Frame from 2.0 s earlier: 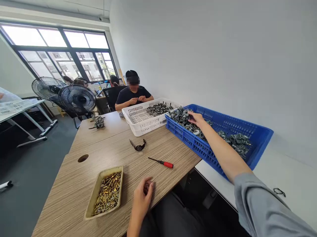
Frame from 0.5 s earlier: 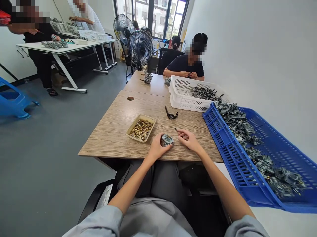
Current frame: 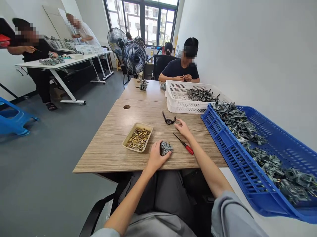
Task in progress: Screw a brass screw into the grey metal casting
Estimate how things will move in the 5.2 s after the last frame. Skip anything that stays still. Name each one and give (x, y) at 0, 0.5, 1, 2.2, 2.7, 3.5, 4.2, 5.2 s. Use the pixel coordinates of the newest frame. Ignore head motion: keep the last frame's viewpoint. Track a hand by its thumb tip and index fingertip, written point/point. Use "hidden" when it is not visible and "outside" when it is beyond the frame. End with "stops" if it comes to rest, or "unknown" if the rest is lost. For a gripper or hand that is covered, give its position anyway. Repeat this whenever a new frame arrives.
black wristwatch: (169, 120) (177, 121) stops
left hand: (169, 152)/(165, 141) (169, 152)/(164, 141) (169, 152)/(164, 141) (171, 153)/(164, 139) (165, 157)/(164, 143) (139, 146)/(139, 146) (137, 143)/(140, 142) (149, 141)/(147, 141)
right hand: (174, 125)/(174, 121) (179, 122)/(179, 124) (179, 122)/(179, 124) (185, 146)/(187, 137) (192, 150)/(191, 146) stops

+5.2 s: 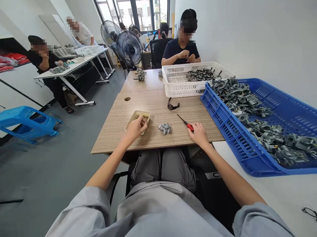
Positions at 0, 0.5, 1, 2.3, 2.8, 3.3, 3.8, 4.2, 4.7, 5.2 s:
red-handled screwdriver: (187, 124) (187, 124) (187, 124) (188, 123) (187, 124) (185, 125) (180, 124) (182, 123) stops
brass screw: (144, 120) (160, 127) (164, 128) (170, 126) (171, 125) (171, 126) (170, 125) stops
left hand: (146, 124)/(144, 124) (160, 128)/(162, 129) (164, 130)/(165, 131) (168, 129)/(166, 121) stops
right hand: (189, 129)/(189, 126) (189, 128)/(188, 126) (189, 128)/(188, 126) (193, 123)/(189, 122) (191, 125)/(187, 123) (189, 127)/(185, 125) (183, 126)/(182, 121) (185, 124)/(184, 122) stops

